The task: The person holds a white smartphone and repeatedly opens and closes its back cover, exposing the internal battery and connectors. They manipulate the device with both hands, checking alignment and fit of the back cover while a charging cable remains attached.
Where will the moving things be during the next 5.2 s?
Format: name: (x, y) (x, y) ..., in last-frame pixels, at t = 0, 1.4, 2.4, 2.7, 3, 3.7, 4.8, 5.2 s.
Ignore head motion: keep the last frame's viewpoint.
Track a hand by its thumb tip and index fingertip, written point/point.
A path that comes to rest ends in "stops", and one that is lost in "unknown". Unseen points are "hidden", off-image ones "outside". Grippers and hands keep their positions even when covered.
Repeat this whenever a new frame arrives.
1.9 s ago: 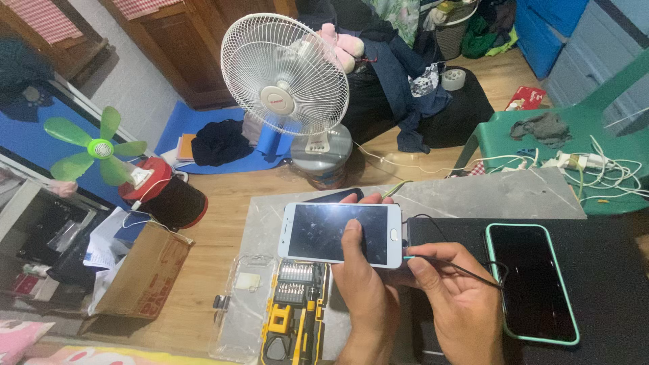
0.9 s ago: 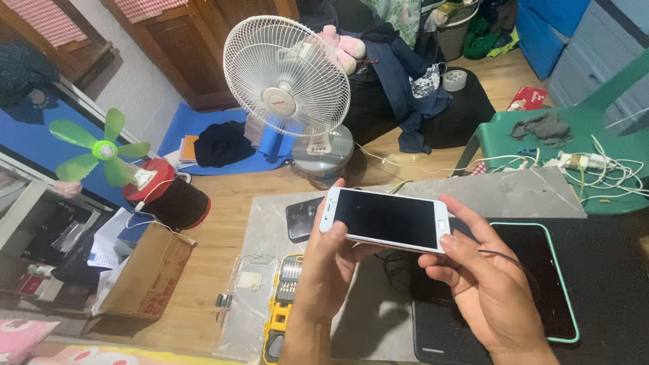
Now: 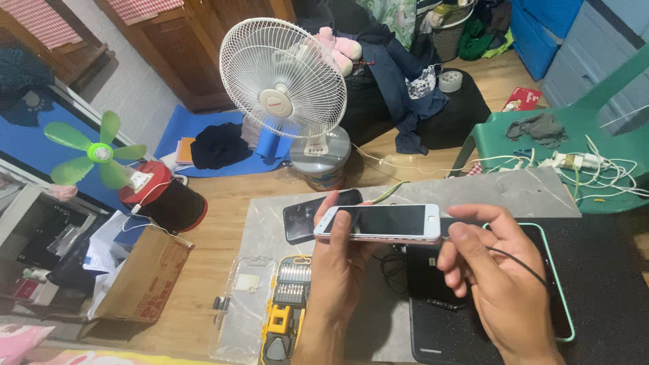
white smartphone: (377, 223) (374, 231) (364, 243) (365, 239) (369, 240) (390, 217) (391, 220) (390, 225)
black charging cable: (515, 260) (503, 281) (485, 277) (481, 278) (484, 283) (484, 274) (478, 282) (482, 285)
left hand: (339, 214)/(338, 190) (313, 213)/(342, 194) (302, 206)/(351, 185) (309, 206)/(346, 185) (319, 202)/(349, 187) (401, 273)/(405, 241) (365, 227)/(378, 214) (367, 226)/(378, 223)
right hand: (462, 232)/(452, 216) (457, 243)/(448, 225) (426, 251)/(407, 270) (423, 255)/(411, 270) (421, 256)/(396, 263) (432, 250)/(415, 258) (424, 263)/(417, 272) (421, 259)/(414, 269)

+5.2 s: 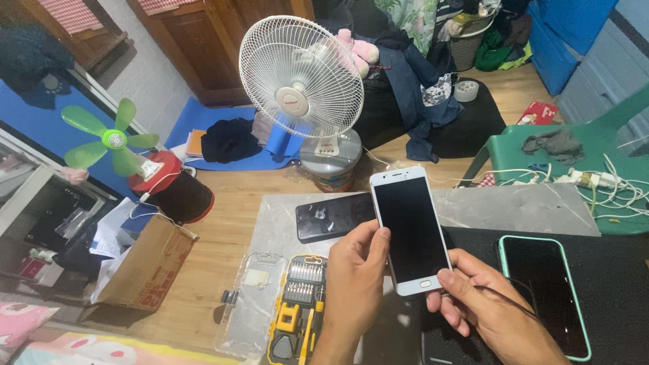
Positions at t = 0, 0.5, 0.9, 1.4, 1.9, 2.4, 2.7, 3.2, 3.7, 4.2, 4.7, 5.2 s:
white smartphone: (410, 230) (403, 229) (404, 230) (407, 234) (409, 234) (413, 239) (420, 251) (419, 263) (420, 270) (422, 267) (417, 265) (415, 268)
black charging cable: (502, 296) (511, 304) (511, 310) (512, 310) (517, 309) (479, 293) (483, 296) (513, 305) (509, 308) (501, 314) (494, 322) (493, 322)
left hand: (388, 230)/(398, 227) (388, 244)/(391, 225) (405, 287)/(389, 224) (411, 287)/(396, 229) (418, 289)/(395, 231) (385, 268)/(356, 198) (415, 298)/(436, 276) (405, 263)/(407, 243) (408, 258)/(408, 231) (409, 259)/(414, 240) (400, 261)/(409, 249) (399, 273)/(397, 254)
right hand: (440, 266)/(431, 276) (453, 267)/(433, 266) (448, 266)/(429, 259) (450, 267)/(435, 266) (454, 265)/(439, 264) (473, 267)/(450, 265) (477, 266)/(457, 265) (459, 255)/(458, 275) (453, 263)/(439, 258) (452, 262)/(439, 258) (442, 261)/(440, 261) (444, 270)/(439, 257)

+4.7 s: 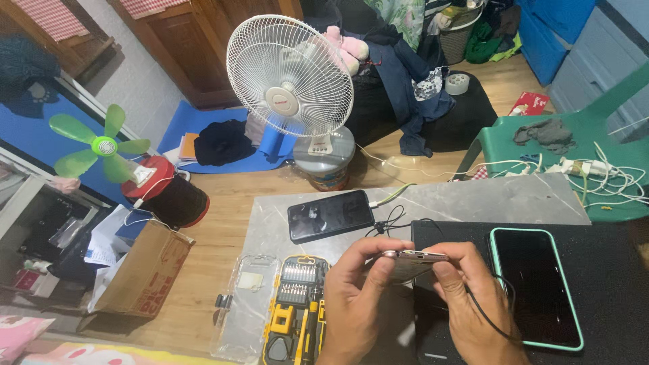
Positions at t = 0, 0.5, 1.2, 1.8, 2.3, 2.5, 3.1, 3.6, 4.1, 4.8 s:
white smartphone: (410, 264) (407, 267) (400, 271) (402, 277) (401, 274) (405, 277) stops
black charging cable: (487, 318) (485, 318) (484, 321) (489, 326) (487, 324) (486, 325) (484, 331) (487, 329) (488, 334) (497, 327)
left hand: (391, 261)/(400, 249) (390, 273)/(388, 254) (384, 273)/(385, 262) (388, 278)/(387, 270) (378, 273)/(386, 265) (386, 280)/(394, 269) (407, 288)/(401, 277) (404, 287)/(400, 273) (405, 283)/(403, 277) (390, 306)/(391, 257)
right hand: (435, 259)/(433, 258) (436, 268)/(432, 255) (415, 284)/(418, 258) (419, 288)/(422, 269) (425, 285)/(428, 269) (419, 288)/(426, 268) (416, 296)/(420, 277) (415, 295)/(421, 275) (419, 296)/(421, 281) (430, 293)/(432, 270)

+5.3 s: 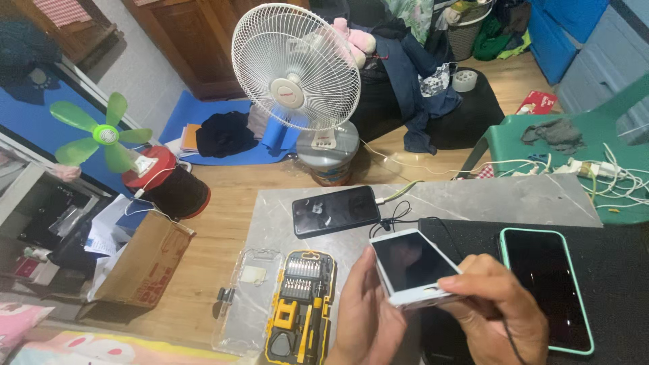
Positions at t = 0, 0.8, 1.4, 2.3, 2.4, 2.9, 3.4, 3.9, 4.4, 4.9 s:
white smartphone: (416, 266) (389, 261) (393, 257) (385, 261) (386, 261) (406, 270) (404, 266) (376, 248) (393, 262) (424, 265)
black charging cable: (509, 335) (478, 333) (482, 334) (488, 335) (487, 335) (485, 327) (483, 325) (472, 311) (472, 327) (522, 318)
left hand: (366, 254)/(396, 242) (367, 251)/(370, 215) (380, 248)/(382, 234) (348, 248)/(378, 247) (347, 247)/(384, 244) (362, 262)/(387, 301) (377, 261)/(391, 248) (335, 220)/(353, 215) (338, 237)/(342, 221) (369, 248)/(373, 222)
right hand: (432, 304)/(447, 281) (417, 311)/(426, 274) (424, 293)/(426, 266) (417, 295)/(423, 258) (419, 297)/(423, 265) (426, 281)/(425, 260) (417, 272)/(421, 257) (397, 272)/(402, 240) (404, 292)/(406, 252) (437, 279)/(430, 251)

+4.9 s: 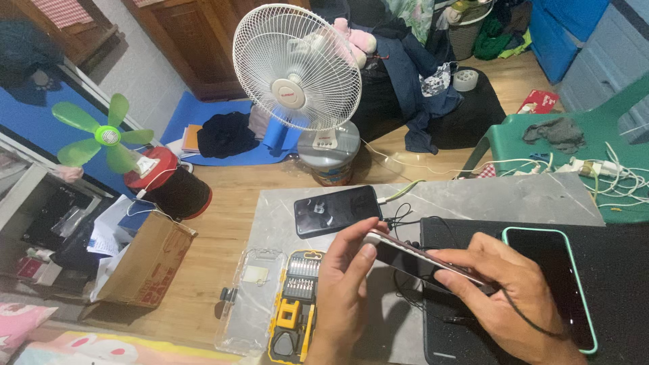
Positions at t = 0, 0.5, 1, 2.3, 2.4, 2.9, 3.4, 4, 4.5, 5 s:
white smartphone: (426, 264) (439, 274) (443, 276) (427, 261) (428, 264) (431, 272) (433, 274) (435, 277) (450, 267) (458, 265)
black charging cable: (525, 317) (545, 315) (548, 312) (511, 322) (494, 322) (499, 327) (504, 330) (507, 333) (531, 326) (536, 323)
left hand: (371, 247)/(375, 221) (385, 256)/(390, 241) (391, 261)/(394, 244) (410, 268)/(412, 248) (418, 270)/(417, 249) (437, 279)/(435, 260) (446, 277)/(441, 263) (454, 277)/(444, 268) (438, 282)/(427, 254) (442, 280)/(434, 262)
right hand: (439, 278)/(432, 250) (457, 285)/(451, 261) (464, 280)/(451, 261) (451, 259)/(446, 234) (440, 269)/(441, 243) (455, 267)/(453, 253) (462, 268)/(459, 253) (462, 268)/(458, 258) (483, 257)/(479, 248) (493, 254)/(477, 244)

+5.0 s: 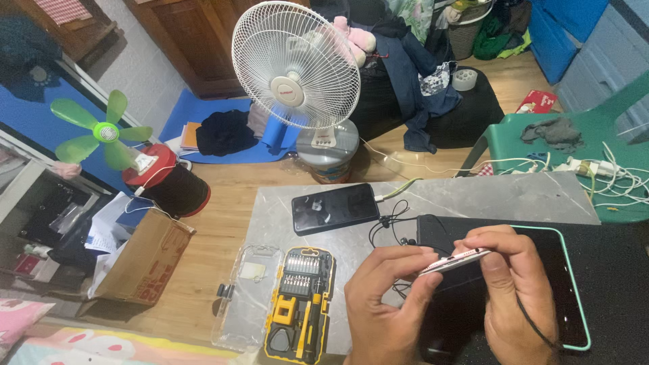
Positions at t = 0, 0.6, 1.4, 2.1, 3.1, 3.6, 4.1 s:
black charging cable: (530, 321) (526, 327) (520, 331) (523, 327) (520, 328) (520, 329) (540, 319)
left hand: (438, 278)/(430, 260) (458, 276)/(453, 253) (473, 270)/(462, 258) (443, 272)/(431, 249) (448, 271)/(443, 252) (450, 272)/(441, 257) (425, 271)/(414, 229)
right hand: (489, 253)/(473, 243) (479, 260)/(467, 249) (480, 266)/(479, 251) (485, 257)/(483, 247) (481, 257)/(480, 246) (482, 259)/(480, 248) (500, 245)/(497, 239)

